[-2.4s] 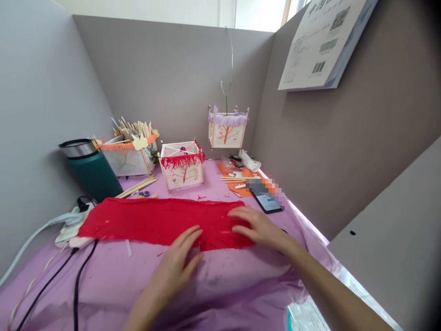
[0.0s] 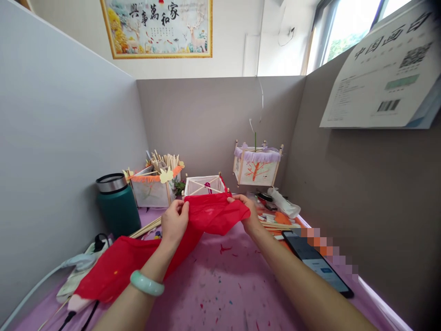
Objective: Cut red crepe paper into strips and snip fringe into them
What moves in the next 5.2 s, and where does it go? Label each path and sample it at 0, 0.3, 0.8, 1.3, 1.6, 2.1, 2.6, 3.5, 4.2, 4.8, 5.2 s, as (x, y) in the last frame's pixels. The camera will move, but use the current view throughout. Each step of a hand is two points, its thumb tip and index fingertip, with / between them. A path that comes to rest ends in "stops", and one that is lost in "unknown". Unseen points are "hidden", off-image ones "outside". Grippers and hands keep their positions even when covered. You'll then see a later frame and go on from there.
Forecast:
red crepe paper sheet: (178, 241) (179, 239) (178, 245) (172, 285) (191, 304) (193, 297) (190, 291) (194, 297) (194, 294) (192, 292) (194, 296)
left hand: (187, 204)/(187, 206) (186, 203)/(185, 207) (187, 206)/(186, 210) (218, 303)/(220, 284) (180, 314)/(185, 294) (169, 283)/(170, 289) outside outside (230, 327)/(238, 322) (233, 307)/(232, 313) (234, 312)/(231, 312)
right hand: (229, 198)/(229, 202) (228, 197)/(229, 201) (231, 199)/(232, 206) (282, 282)/(279, 279) outside (288, 287)/(285, 287) outside outside outside (298, 320)/(297, 319) (296, 327)/(291, 309)

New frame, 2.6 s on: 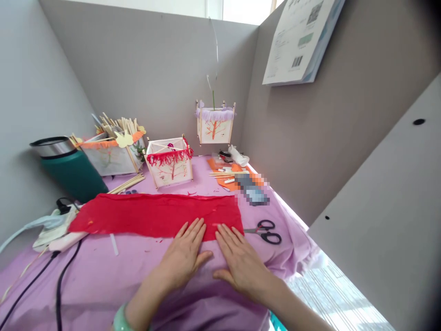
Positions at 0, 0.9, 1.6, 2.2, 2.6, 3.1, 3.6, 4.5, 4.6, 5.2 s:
left hand: (212, 253)/(212, 226) (195, 240)/(198, 230) (192, 228)/(198, 226) (194, 220)/(194, 223) (195, 222)/(193, 223) (191, 219)/(191, 215) (214, 242)/(212, 227) (224, 242)/(226, 228) (224, 242)/(226, 227) (238, 244)/(235, 225)
right hand: (214, 278)/(214, 234) (238, 237)/(233, 238) (238, 220)/(236, 224) (233, 215)/(233, 216) (230, 217)/(230, 211) (213, 248)/(222, 222) (217, 248)/(225, 227) (226, 244)/(229, 226) (232, 239)/(236, 223) (242, 235)/(239, 221)

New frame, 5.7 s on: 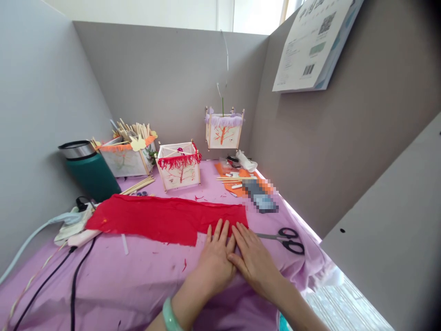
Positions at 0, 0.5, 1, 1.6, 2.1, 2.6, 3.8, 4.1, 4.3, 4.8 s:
black-handled scissors: (283, 239) (283, 239) (283, 239) (283, 239) (283, 239) (283, 239) (279, 239) (285, 240) (275, 244) (228, 279)
left hand: (240, 257)/(239, 230) (231, 258)/(216, 232) (221, 247)/(215, 227) (218, 252)/(209, 229) (228, 249)/(217, 224) (220, 250)/(216, 225) (178, 217)/(182, 206) (124, 208)/(122, 201) (105, 205)/(91, 206) (172, 245)/(179, 231)
right hand: (229, 255)/(232, 229) (228, 259)/(231, 232) (226, 258)/(230, 230) (227, 253)/(233, 225) (228, 255)/(234, 227) (214, 251)/(217, 222) (295, 243)/(278, 240) (298, 242)/(290, 242) (283, 249)/(275, 238) (243, 279)/(223, 286)

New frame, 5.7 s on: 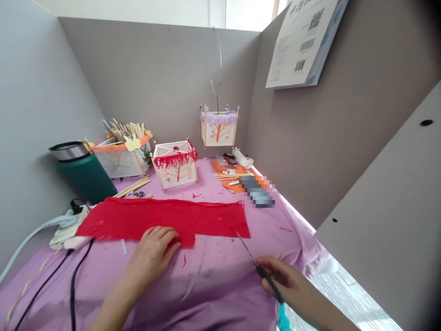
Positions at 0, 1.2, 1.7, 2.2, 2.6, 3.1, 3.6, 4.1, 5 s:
red crepe paper sheet: (166, 219) (171, 225) (167, 229) (162, 236) (155, 236) (149, 237) stops
black-handled scissors: (259, 268) hidden (245, 270) (236, 278) (205, 280) (189, 265) (189, 265) (190, 262) (189, 257)
left hand: (178, 241)/(180, 240) (93, 221)/(87, 227) unknown

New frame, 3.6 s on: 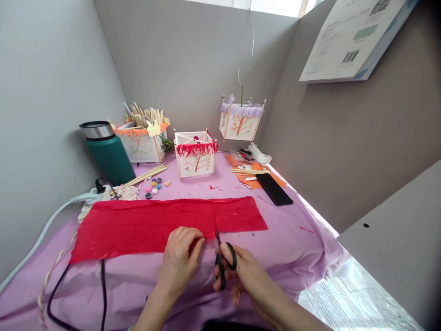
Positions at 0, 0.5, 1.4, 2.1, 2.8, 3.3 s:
black-handled scissors: (220, 254) (222, 251) (219, 246) (220, 245) (219, 242) (219, 237)
right hand: (221, 241)/(216, 257) (220, 239)/(217, 256) (217, 236)/(215, 250) (219, 235)/(215, 248) (216, 234)/(215, 247) (217, 231)/(214, 241)

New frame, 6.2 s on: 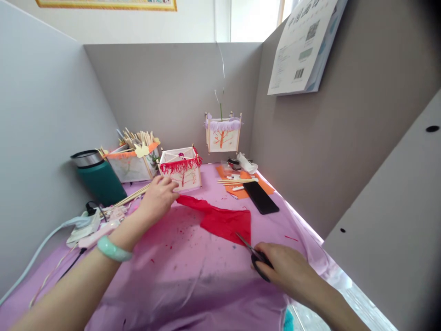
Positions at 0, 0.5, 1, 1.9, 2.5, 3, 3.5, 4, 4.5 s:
red crepe paper sheet: (187, 202) (188, 201) (191, 203) (194, 212) stops
black-handled scissors: (256, 255) (259, 260) (268, 259) (259, 307) (251, 297) (249, 299) (250, 298) (248, 296) (241, 291)
left hand: (175, 196)/(178, 202) (159, 201)/(170, 192) (220, 242)/(223, 245) (215, 288)/(218, 294) (227, 267)/(231, 287) (227, 272)/(234, 284) (227, 271)/(234, 283) (226, 272)/(234, 283) (225, 277)/(235, 289)
right hand: (260, 261)/(263, 268) (264, 266)/(267, 276) (270, 264)/(270, 270) (261, 321)/(256, 318) (250, 305)/(251, 313) (250, 310)/(246, 313) (251, 305)/(247, 311) (248, 299)/(241, 306) (239, 297)/(234, 300)

